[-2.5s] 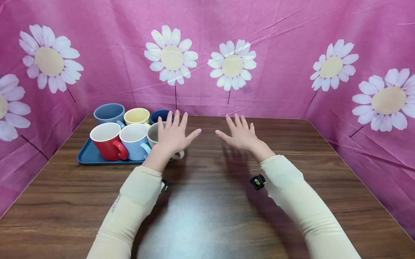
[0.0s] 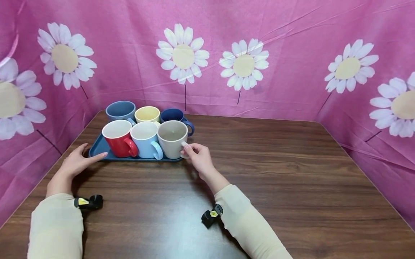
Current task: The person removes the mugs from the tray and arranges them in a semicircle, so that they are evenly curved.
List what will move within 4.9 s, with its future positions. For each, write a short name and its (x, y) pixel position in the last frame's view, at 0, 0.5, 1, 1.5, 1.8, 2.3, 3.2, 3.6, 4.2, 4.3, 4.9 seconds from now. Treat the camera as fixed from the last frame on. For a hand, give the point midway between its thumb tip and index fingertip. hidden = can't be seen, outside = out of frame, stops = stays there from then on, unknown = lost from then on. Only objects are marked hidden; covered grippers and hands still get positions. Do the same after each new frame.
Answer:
beige-gray mug: (173, 140) (173, 140) (173, 139) (185, 137) (209, 139) (250, 135) (277, 120) (281, 119) stops
right hand: (186, 148) (185, 148) (185, 147) (200, 147) (226, 150) (265, 146) (288, 125) (292, 122) (291, 122) (291, 122) (297, 125)

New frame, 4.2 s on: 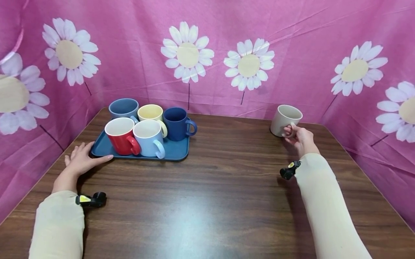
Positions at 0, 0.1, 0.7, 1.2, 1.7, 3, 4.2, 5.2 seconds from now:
right hand: (296, 124) (296, 124) (302, 127) (300, 138) (278, 142) (196, 138) (158, 143) (159, 144)

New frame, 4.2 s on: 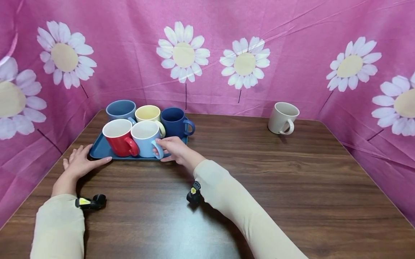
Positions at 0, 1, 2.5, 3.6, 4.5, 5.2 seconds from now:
light blue mug: (146, 139) (148, 136) (233, 139) (260, 120) stops
right hand: (156, 144) (157, 144) (248, 150) (271, 126) stops

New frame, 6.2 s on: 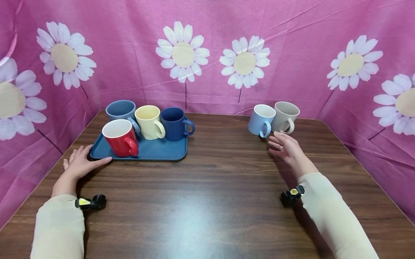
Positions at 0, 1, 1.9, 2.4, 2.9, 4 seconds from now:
right hand: (280, 133) (234, 143) (199, 126) (192, 122) (189, 125) (193, 127)

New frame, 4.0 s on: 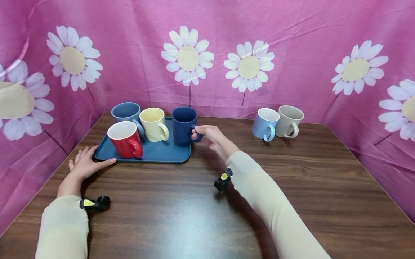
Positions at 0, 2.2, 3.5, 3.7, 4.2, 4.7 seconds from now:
navy blue mug: (184, 126) (247, 126) stops
right hand: (197, 129) (260, 130) (264, 133) (267, 134) (264, 140) (241, 141)

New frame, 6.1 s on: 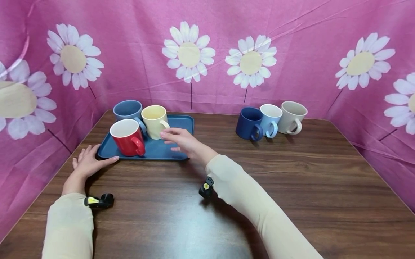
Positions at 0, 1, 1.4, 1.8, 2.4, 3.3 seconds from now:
red mug with white interior: (126, 137) (126, 138) (126, 138) (127, 138) (125, 144) (159, 154)
right hand: (162, 134) (136, 144) (134, 145) (134, 146) (136, 153) (177, 166)

